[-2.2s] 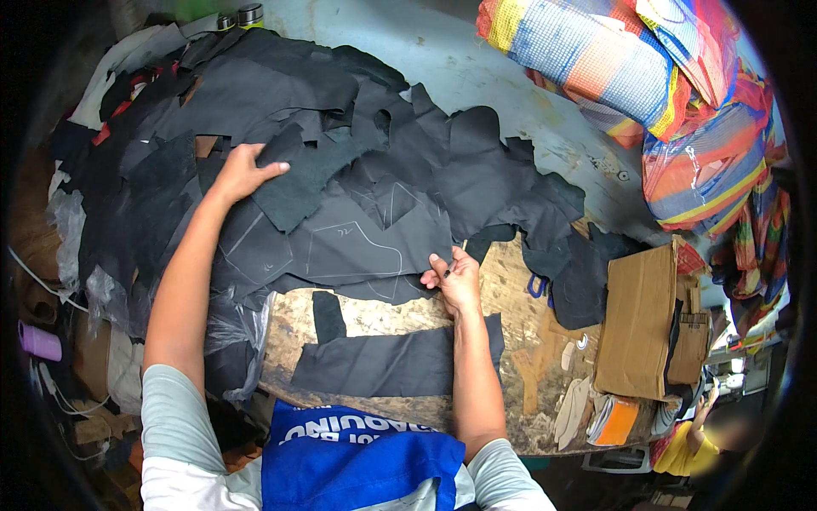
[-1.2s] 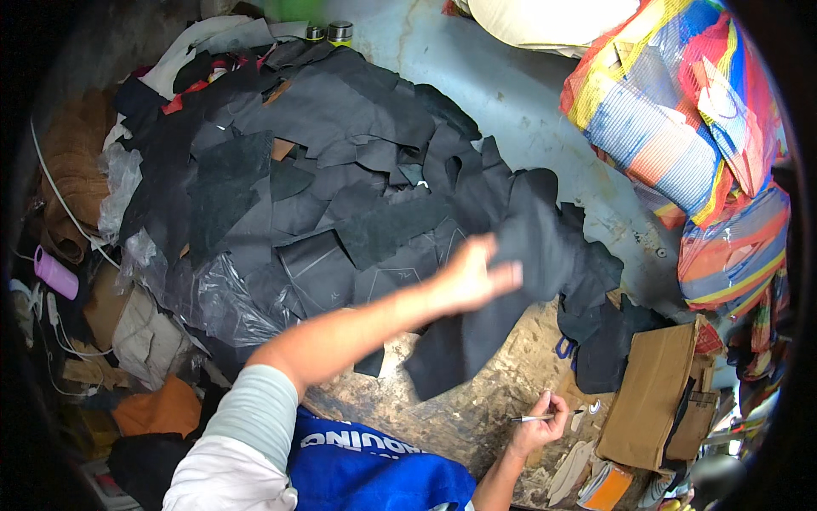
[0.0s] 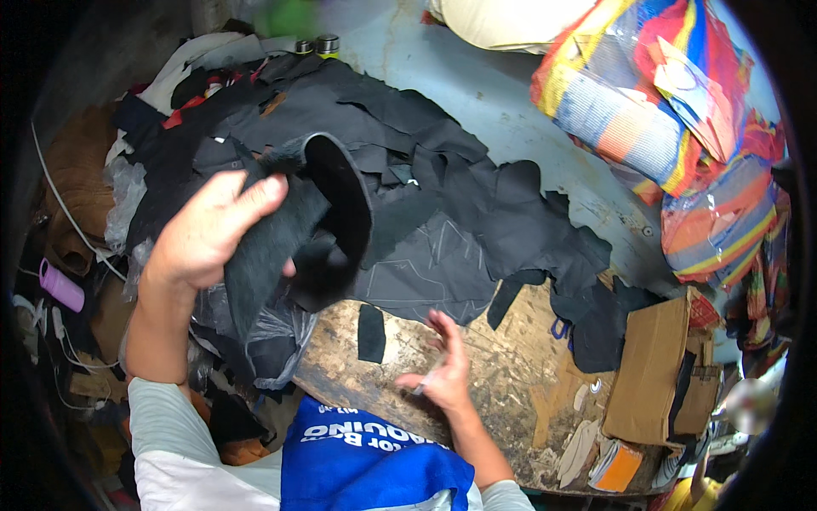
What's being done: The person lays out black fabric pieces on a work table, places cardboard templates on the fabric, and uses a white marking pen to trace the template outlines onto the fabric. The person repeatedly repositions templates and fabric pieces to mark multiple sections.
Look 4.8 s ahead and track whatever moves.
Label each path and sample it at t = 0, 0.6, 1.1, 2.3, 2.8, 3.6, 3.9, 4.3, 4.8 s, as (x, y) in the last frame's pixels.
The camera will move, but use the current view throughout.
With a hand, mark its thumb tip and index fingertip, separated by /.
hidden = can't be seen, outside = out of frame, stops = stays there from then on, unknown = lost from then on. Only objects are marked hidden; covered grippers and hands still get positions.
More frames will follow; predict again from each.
white marking pen: (431, 376) (573, 407) (518, 430) (599, 438) (560, 435) (539, 444) (555, 398) (538, 430) (518, 448)
large angular black fabric piece: (306, 224) (406, 328) (412, 359) (458, 335) (427, 357) stops
wing-shaped cardboard template: (557, 381) (557, 381) (557, 381) (557, 381) (557, 381) (557, 381) (562, 380) (532, 414) (471, 407)
curved cardboard strip template: (541, 415) (541, 415) (541, 415) (541, 415) (541, 415) (544, 431) stops
left hand: (275, 180)/(295, 200) (300, 256)/(349, 295) (328, 313)/(345, 329) (287, 262)/(297, 246) (339, 323)/(333, 291) (428, 421)/(444, 387) (420, 422)/(437, 389) (422, 454)/(425, 441) (447, 453)/(468, 422)
right hand: (397, 374)/(439, 317) (547, 394)/(524, 363) (511, 399)/(524, 386) (588, 391)/(581, 391) (554, 417)/(564, 415) (529, 432)/(542, 425) (549, 389)/(563, 389) (537, 413)/(541, 410) (509, 435)/(519, 427)

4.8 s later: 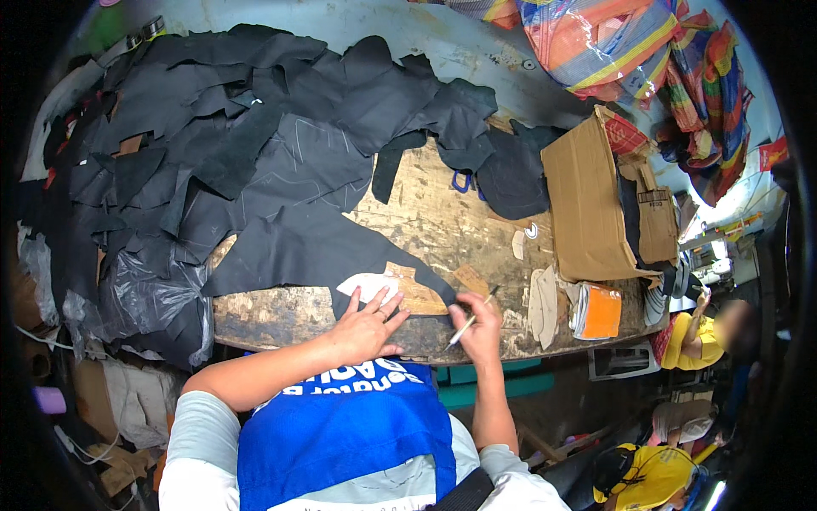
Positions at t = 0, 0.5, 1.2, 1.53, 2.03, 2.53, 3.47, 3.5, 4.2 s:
white marking pen: (471, 319) (497, 323) (377, 293) (389, 278) (406, 267) (437, 271) (446, 290) (448, 290) (482, 319)
left hand: (399, 351)/(406, 311) (409, 358)/(408, 324) (409, 367)/(408, 339) (410, 366)/(405, 332) (408, 361)/(406, 315) (411, 356)/(408, 309) (411, 357)/(408, 313) (411, 355)/(408, 311) (427, 323)/(413, 294)
right hand: (454, 309)/(461, 297) (492, 288)/(476, 275) (350, 301)/(351, 296) (363, 283)/(367, 280) (386, 267)/(388, 267) (414, 268)/(416, 269) (424, 284)/(425, 284) (425, 284)/(427, 283) (458, 309)/(458, 312)

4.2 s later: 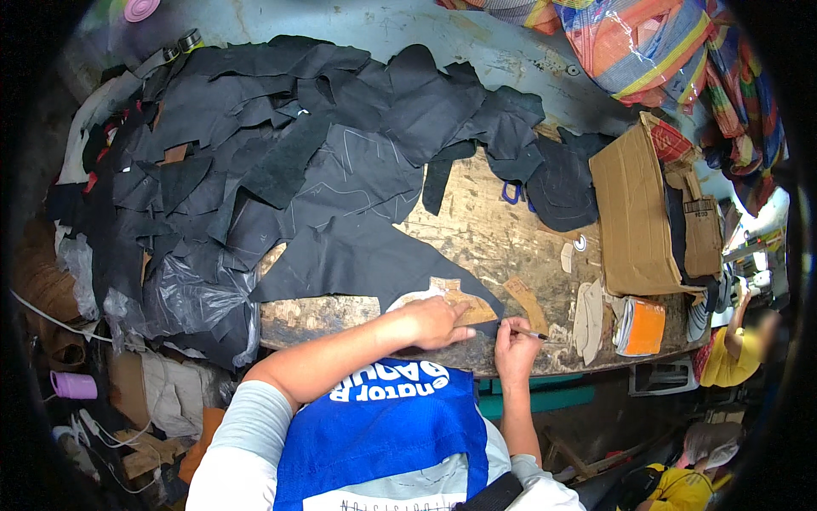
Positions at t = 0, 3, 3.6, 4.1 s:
white marking pen: (527, 332) hidden (523, 331) (597, 335)
large angular black fabric piece: (366, 262) (366, 262) (389, 265) (418, 258)
wing-shaped cardboard template: (444, 301) (444, 301) (457, 299) (558, 257)
left hand: (473, 336)/(461, 305) (323, 277)/(307, 255) (310, 257)/(303, 244) (299, 244)/(299, 236)

